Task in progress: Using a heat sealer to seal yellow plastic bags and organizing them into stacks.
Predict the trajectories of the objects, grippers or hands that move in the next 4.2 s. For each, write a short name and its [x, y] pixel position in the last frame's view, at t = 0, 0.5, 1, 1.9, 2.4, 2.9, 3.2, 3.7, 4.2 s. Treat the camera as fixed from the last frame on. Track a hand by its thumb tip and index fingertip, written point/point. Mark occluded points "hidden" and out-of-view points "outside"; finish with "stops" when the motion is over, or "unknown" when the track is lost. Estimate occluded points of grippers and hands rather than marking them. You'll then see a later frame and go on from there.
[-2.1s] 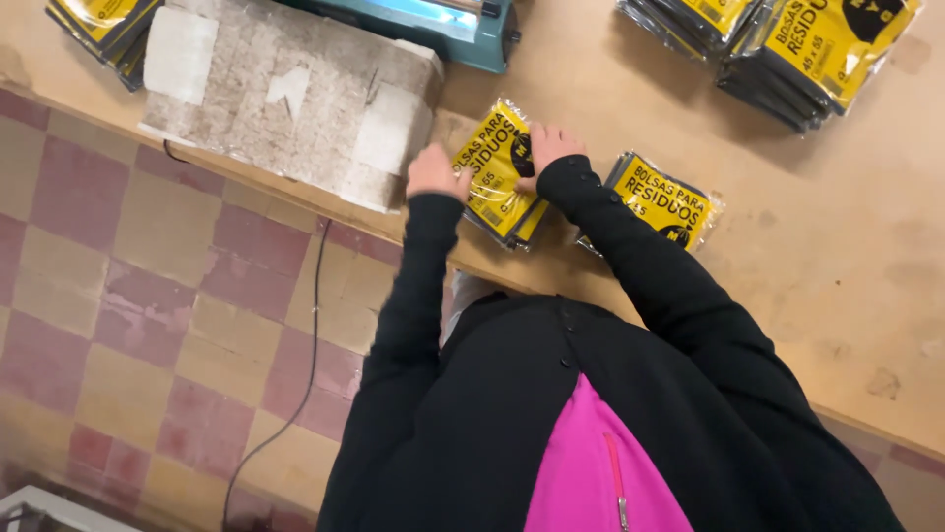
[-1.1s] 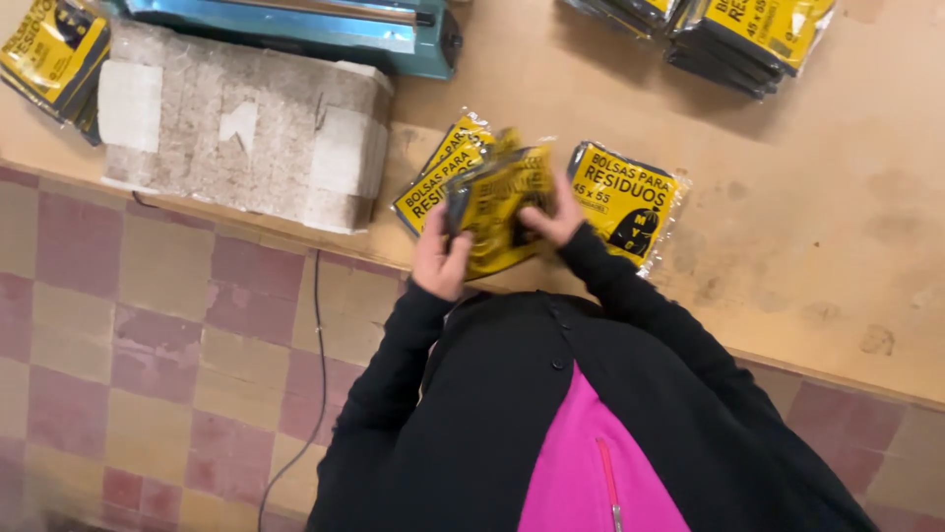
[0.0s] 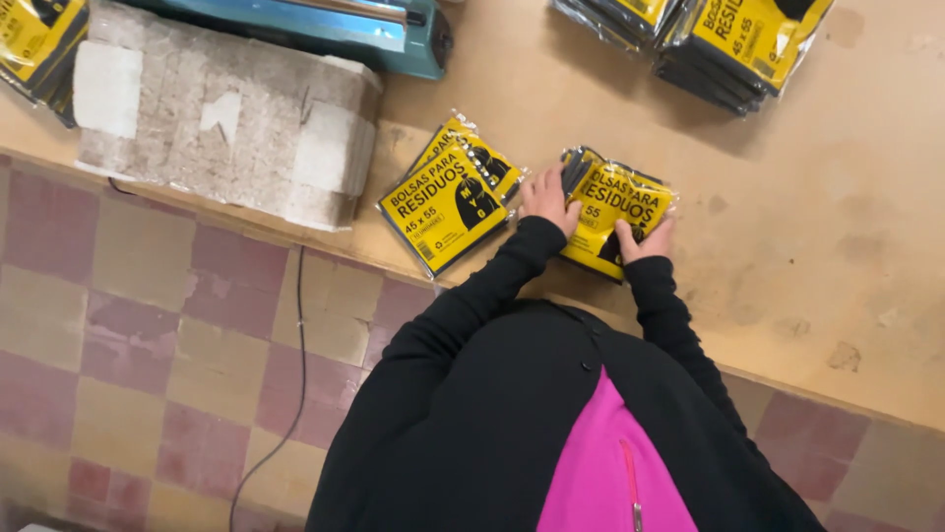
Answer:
small bunch of yellow bag packets: [447, 201] [415, 206] [385, 212] [560, 235] hidden hidden hidden hidden hidden
stack of yellow bag packets: [610, 216] [610, 216] [610, 216] [610, 216] [565, 232] [557, 237] [564, 256] [624, 185] [599, 191]
left hand: [576, 204]/[554, 165] [422, 245]/[390, 211] [417, 260]/[396, 230] [536, 211]/[524, 176] [538, 218]/[504, 179] [584, 192]/[569, 155] [565, 223]/[556, 210] [588, 179]/[582, 176] [374, 226]/[376, 262]
right hand: [618, 222]/[657, 206] [468, 203]/[484, 176] [439, 183]/[462, 161] [592, 219]/[627, 206] [568, 231]/[616, 223] [563, 298]/[532, 302] [559, 278]/[548, 267] [654, 191]/[653, 197] [600, 185]/[612, 167]

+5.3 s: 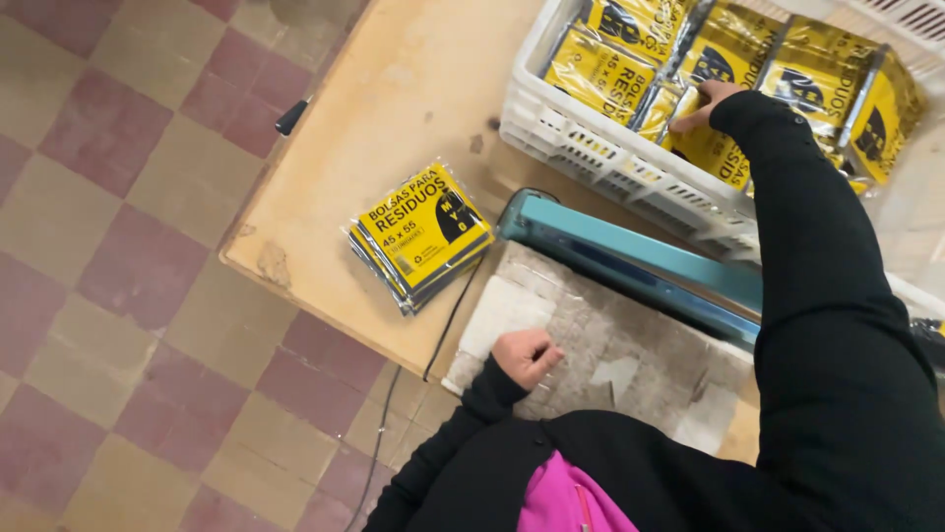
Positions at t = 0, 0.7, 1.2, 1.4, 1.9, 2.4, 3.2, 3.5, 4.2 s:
thick bundle of yellow bag packets: [691, 130] [661, 116] [673, 91] [615, 117] [432, 200] [361, 156] [375, 103] stops
yellow bag packet: hidden hidden hidden hidden hidden [345, 155] [324, 80] [363, 234] [520, 418]
left hand: [560, 354]/[543, 359] [546, 333]/[531, 337] [546, 335]/[529, 334] [543, 350]/[527, 349] [432, 281]/[418, 248] [336, 151]/[338, 124] [303, 37]/[298, 30] [312, 195]/[308, 172] [478, 358]/[486, 362]
right hand: [673, 133]/[692, 104] [667, 136]/[664, 108] [691, 122]/[709, 68] unknown

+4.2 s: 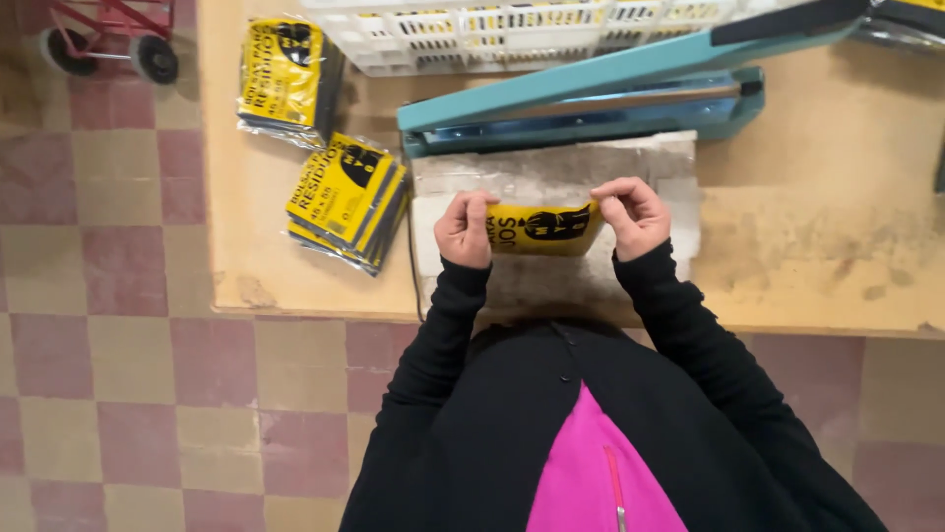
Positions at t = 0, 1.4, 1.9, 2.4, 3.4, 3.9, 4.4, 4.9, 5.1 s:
teal heat sealer: [591, 98] [591, 98] [630, 111] [627, 123] [623, 119] [622, 113] [634, 99] [615, 87] [615, 87]
yellow bag packet: [542, 225] [614, 169] [609, 173] [610, 174] [607, 168] [607, 168] [607, 168] [607, 157] [735, 167]
yellow bag packet: [343, 192] [343, 192] [343, 192] [343, 192] [397, 205] [411, 173] [518, 236] [591, 253] [598, 240]
left hand: [477, 199]/[490, 202] [552, 143]/[539, 151] [544, 150]/[531, 157] [551, 150]/[536, 161] [350, 175]/[341, 178] [381, 185]/[372, 169] [468, 248]/[463, 238] [521, 245]/[524, 238] [527, 229]/[528, 227]
right hand: [607, 199]/[602, 196] [663, 104]/[681, 92] [608, 70]/[637, 55] [608, 98]/[632, 85] [605, 97]/[628, 84] [605, 90]/[627, 79] [670, 54]/[675, 48] [653, 131]/[680, 102] [795, 154]/[825, 133]

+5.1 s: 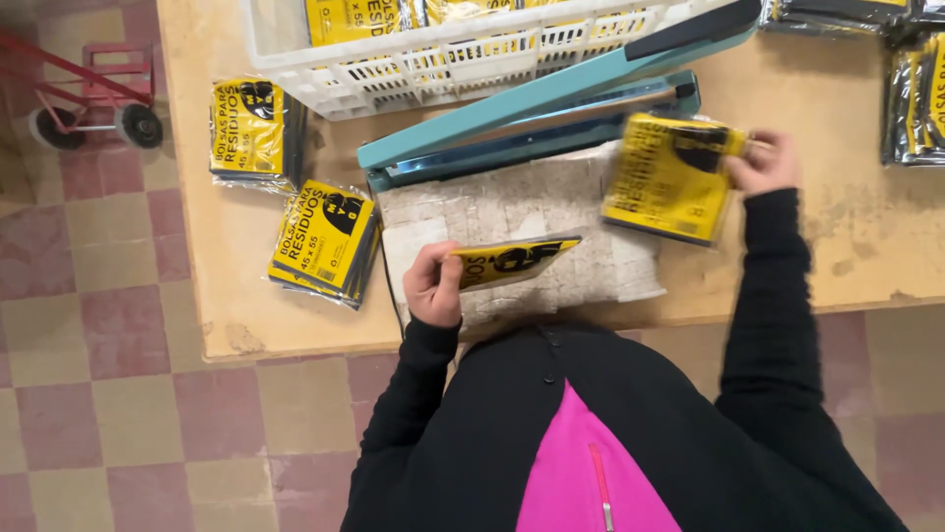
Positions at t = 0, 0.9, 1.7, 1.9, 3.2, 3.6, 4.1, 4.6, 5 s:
teal heat sealer: [534, 115] [534, 115] [524, 115] [536, 133] [524, 144] [529, 142] [562, 110] stops
yellow bag packet: [672, 177] [747, 225] [747, 225] [747, 225] [747, 225] [747, 225] [747, 225] [747, 225] hidden
yellow bag packet: [511, 262] [525, 200] [520, 191] [518, 201] [504, 196] [504, 196] [504, 196] [622, 170] [752, 190]
yellow bag packet: [323, 236] [323, 236] [323, 236] [323, 236] [338, 244] [318, 223] [298, 225] [489, 218] [567, 225]
left hand: [455, 257]/[458, 254] [472, 173]/[466, 172] [469, 166]/[461, 172] [468, 174]/[461, 180] [299, 214]/[293, 217] [303, 202]/[296, 196] [257, 235]/[256, 231] [428, 236]/[428, 228] [497, 232]/[500, 227]
right hand: [727, 160]/[753, 137] [573, 145]/[575, 141] [500, 89]/[522, 86] [512, 115]/[541, 99] [505, 128]/[529, 117] [506, 123]/[532, 113] [558, 115]/[564, 121] [669, 157]/[693, 130] [771, 178]/[824, 151]

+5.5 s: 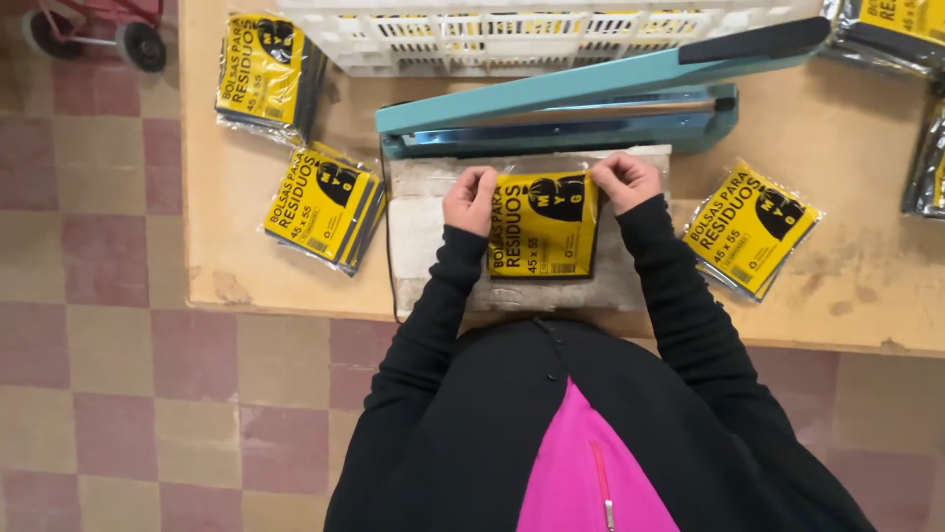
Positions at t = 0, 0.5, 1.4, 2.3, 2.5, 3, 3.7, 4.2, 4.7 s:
teal heat sealer: [564, 103] [564, 103] [566, 122] [554, 130] [555, 134] [556, 132] [556, 113] stops
yellow bag packet: [542, 225] [548, 197] [548, 187] [532, 189] [532, 189] [532, 189] [523, 173] [654, 200] [739, 232]
yellow bag packet: [320, 204] [320, 204] [320, 204] [323, 201] [323, 208] [288, 195] [350, 267] [494, 262] [587, 257]
left hand: [490, 174]/[495, 174] [496, 160]/[482, 167] [496, 160]/[489, 162] [313, 193]/[299, 195] [306, 191]/[302, 193] [267, 184]/[263, 178] [289, 256]/[289, 256] [384, 255]/[384, 248] [489, 227]/[491, 223]
right hand: [597, 168]/[595, 173] [602, 138]/[606, 132] [539, 94]/[568, 87] [538, 111]/[557, 102] [535, 116]/[557, 107] [526, 109]/[552, 102] [558, 147]/[581, 133] [695, 195]/[731, 177] [615, 251]/[612, 202]

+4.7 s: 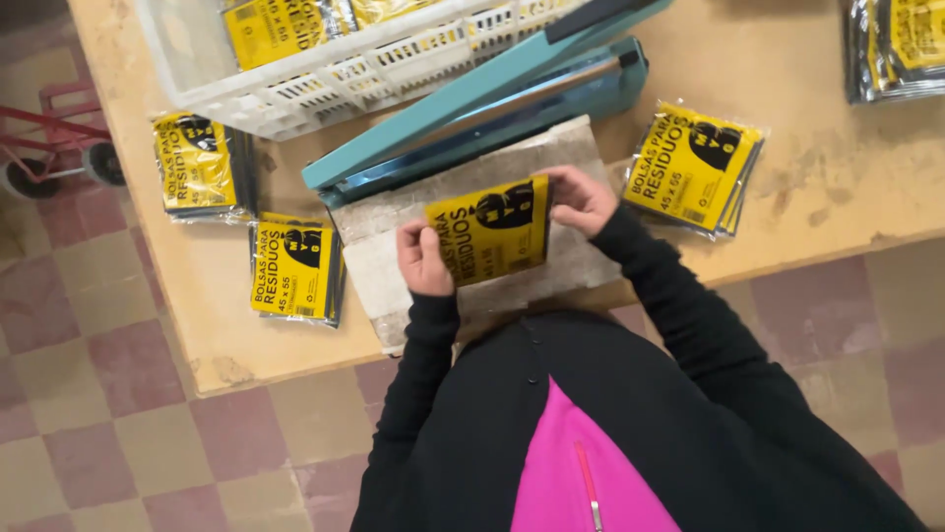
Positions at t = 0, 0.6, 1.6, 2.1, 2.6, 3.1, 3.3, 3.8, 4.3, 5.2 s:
teal heat sealer: [481, 109] [481, 109] [480, 130] [486, 130] [486, 134] [481, 129] [487, 101] stops
yellow bag packet: [489, 231] [466, 192] [449, 192] [450, 190] [450, 190] [450, 190] [450, 190] [514, 161] [736, 133] [736, 133]
yellow bag packet: [292, 269] [292, 269] [292, 269] [307, 266] [308, 275] [303, 275] [305, 269] [265, 247] [488, 201] [547, 172]
left hand: [429, 231]/[430, 227] [413, 174]/[407, 178] [405, 174]/[401, 183] [285, 261]/[263, 262] [262, 259]/[257, 261] [265, 263]/[256, 265] [274, 261]/[262, 266] [236, 251]/[223, 250] [436, 217]/[434, 211] [483, 154]/[473, 164]
right hand: [555, 218]/[541, 173] [497, 117]/[511, 121] [455, 123]/[476, 103] [458, 122]/[477, 102] [454, 125]/[474, 107] [455, 113]/[470, 97] [468, 124]/[476, 121] [548, 144]/[568, 123] [631, 162]/[651, 110] [584, 100]/[590, 98]

